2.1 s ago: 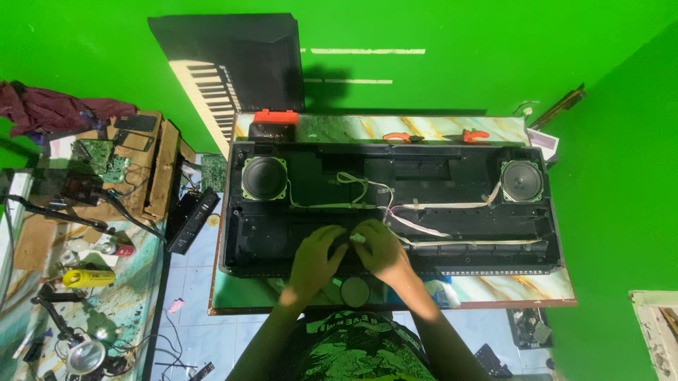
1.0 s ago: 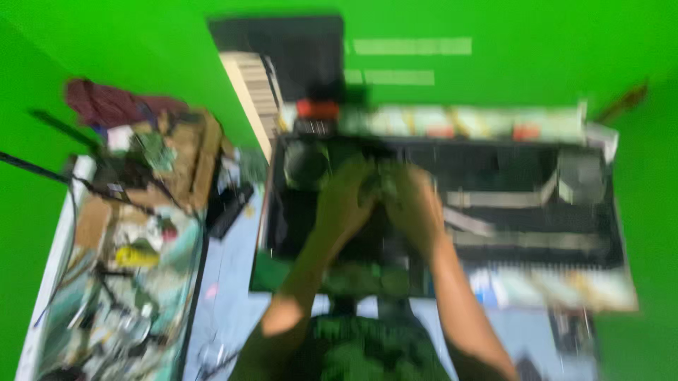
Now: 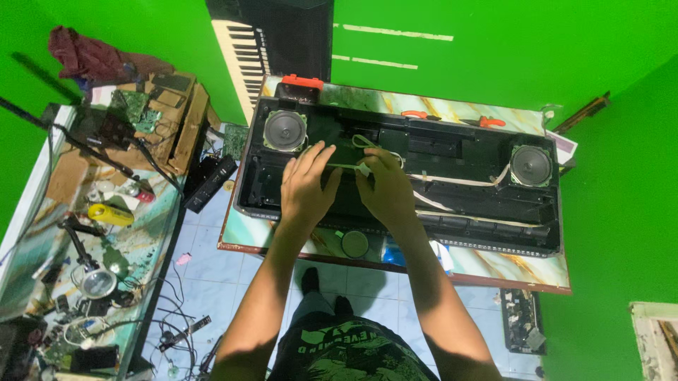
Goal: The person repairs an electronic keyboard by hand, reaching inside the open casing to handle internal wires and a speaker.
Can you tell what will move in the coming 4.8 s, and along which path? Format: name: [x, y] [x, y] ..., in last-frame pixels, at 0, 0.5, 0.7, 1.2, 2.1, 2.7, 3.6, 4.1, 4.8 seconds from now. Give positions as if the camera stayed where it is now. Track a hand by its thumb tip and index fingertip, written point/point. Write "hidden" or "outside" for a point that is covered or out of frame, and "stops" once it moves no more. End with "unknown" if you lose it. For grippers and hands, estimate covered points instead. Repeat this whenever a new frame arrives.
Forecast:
small crumpled white tissue: [363, 169] [315, 167] [292, 163] [256, 160] [264, 137] [283, 148] [294, 155] [294, 152] [287, 158]
left hand: [338, 173]/[332, 146] [292, 175]/[281, 149] [272, 169]/[262, 143] [227, 162]/[219, 139] [246, 145]/[243, 124] [257, 148]/[257, 133] [265, 155]/[267, 147] stops
right hand: [359, 172]/[363, 163] [311, 170]/[316, 162] [288, 166]/[291, 156] [251, 162]/[258, 156] [262, 141]/[265, 131] [280, 149]/[282, 145] [294, 158]/[299, 154] [291, 156]/[296, 151] [285, 159]/[289, 156]

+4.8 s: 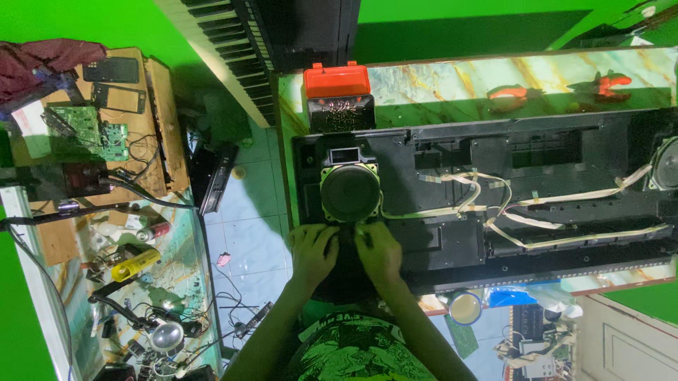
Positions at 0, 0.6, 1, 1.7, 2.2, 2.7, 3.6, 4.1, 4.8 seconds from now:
small crumpled white tissue: [360, 230] [342, 233] [368, 227] [342, 227] [375, 221] [345, 227] [337, 225] hidden hidden
right hand: [358, 232]/[362, 227] [342, 236]/[344, 229] [364, 232]/[371, 226] [341, 237]/[339, 229] [371, 233]/[371, 224] [346, 237]/[344, 229] [339, 239]/[337, 230] [364, 232]/[366, 226] [370, 236]/[369, 226]

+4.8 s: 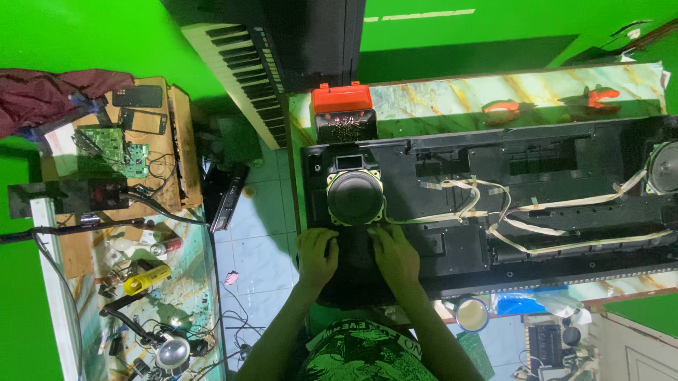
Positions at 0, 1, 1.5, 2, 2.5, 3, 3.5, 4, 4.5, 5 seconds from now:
small crumpled white tissue: hidden [329, 230] [352, 231] [337, 229] [361, 230] [350, 231] [338, 233] [334, 232] [330, 231] [356, 229]
left hand: [334, 240]/[335, 233] [315, 247]/[316, 238] [320, 250]/[319, 240] [320, 248]/[319, 238] [345, 246]/[345, 235] [349, 244]/[347, 232] [322, 243]/[318, 231] [310, 246]/[308, 233] [318, 245]/[317, 233] [329, 250]/[327, 236]
right hand: [374, 239]/[373, 229] [329, 237]/[330, 230] [355, 240]/[358, 234] [333, 244]/[329, 231] [360, 241]/[358, 232] [371, 238]/[370, 229] [339, 240]/[341, 235] [331, 242]/[325, 231] [333, 242]/[326, 231] [356, 238]/[354, 229]

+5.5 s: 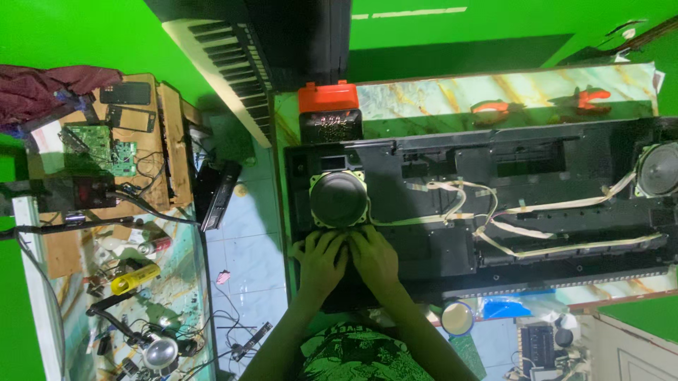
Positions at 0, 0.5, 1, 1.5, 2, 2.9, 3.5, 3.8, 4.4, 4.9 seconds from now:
small crumpled white tissue: [354, 230] [363, 229] [331, 234] [315, 234] [316, 244] [311, 247] [312, 242] [311, 228] [285, 255] [211, 316]
left hand: [345, 249]/[343, 235] [347, 247]/[346, 231] [322, 256]/[320, 243] [306, 262]/[307, 247] [307, 267]/[307, 253] [302, 255]/[301, 243] [303, 253]/[301, 241] [300, 243]/[294, 228] [257, 274]/[237, 253] [171, 337]/[147, 317]
right hand: [352, 241]/[351, 233] [365, 240]/[364, 231] [334, 243]/[331, 234] [317, 247]/[312, 234] [319, 254]/[316, 244] [313, 254]/[314, 243] [313, 250]/[314, 239] [312, 232]/[315, 224] [290, 267]/[290, 252] [212, 325]/[216, 309]

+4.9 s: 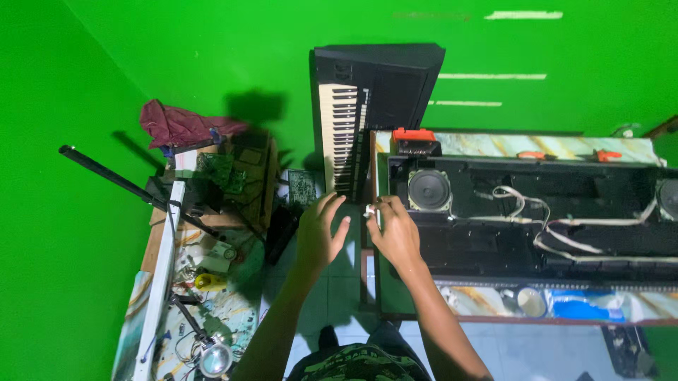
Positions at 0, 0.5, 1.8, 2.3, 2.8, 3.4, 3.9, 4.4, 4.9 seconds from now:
small crumpled white tissue: [371, 212] [367, 211] [419, 181] [440, 202] [425, 209] [430, 211] [434, 212] [435, 213] [443, 208]
left hand: [347, 218]/[340, 196] [340, 218]/[336, 194] [407, 173]/[416, 162] [431, 190]/[444, 186] [415, 194]/[427, 195] [420, 198]/[429, 198] [424, 197]/[431, 196] [427, 196]/[434, 195] [440, 191]/[447, 190]
right hand: [371, 217]/[374, 208] [367, 218]/[372, 209] [414, 186]/[422, 181] [433, 203]/[444, 203] [419, 209]/[426, 211] [427, 214]/[431, 214] [428, 213]/[431, 213] [433, 213]/[436, 217] [437, 210]/[445, 211]

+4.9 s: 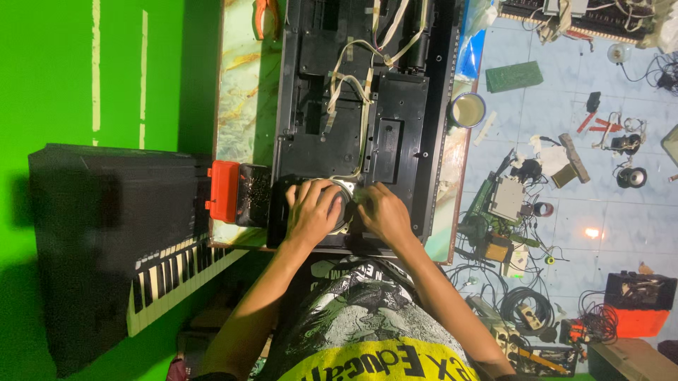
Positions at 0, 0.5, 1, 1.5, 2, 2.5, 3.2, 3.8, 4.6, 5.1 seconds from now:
small crumpled white tissue: [358, 195] [355, 190] [348, 180] [347, 181] [347, 181] [349, 184] [356, 197] [359, 198] [360, 185] [361, 191]
left hand: [339, 199]/[338, 190] [336, 196]/[337, 187] [337, 196]/[337, 189] [332, 194]/[333, 184] [324, 189]/[324, 179] [329, 192]/[330, 181] [337, 194]/[337, 184] stops
right hand: [361, 204]/[362, 193] [356, 200]/[361, 191] [350, 188]/[354, 178] [348, 191]/[354, 182] [349, 185]/[351, 178] [349, 193]/[355, 182] [353, 209]/[363, 199] [354, 212]/[362, 201] [363, 191]/[364, 184] [367, 199]/[366, 189]

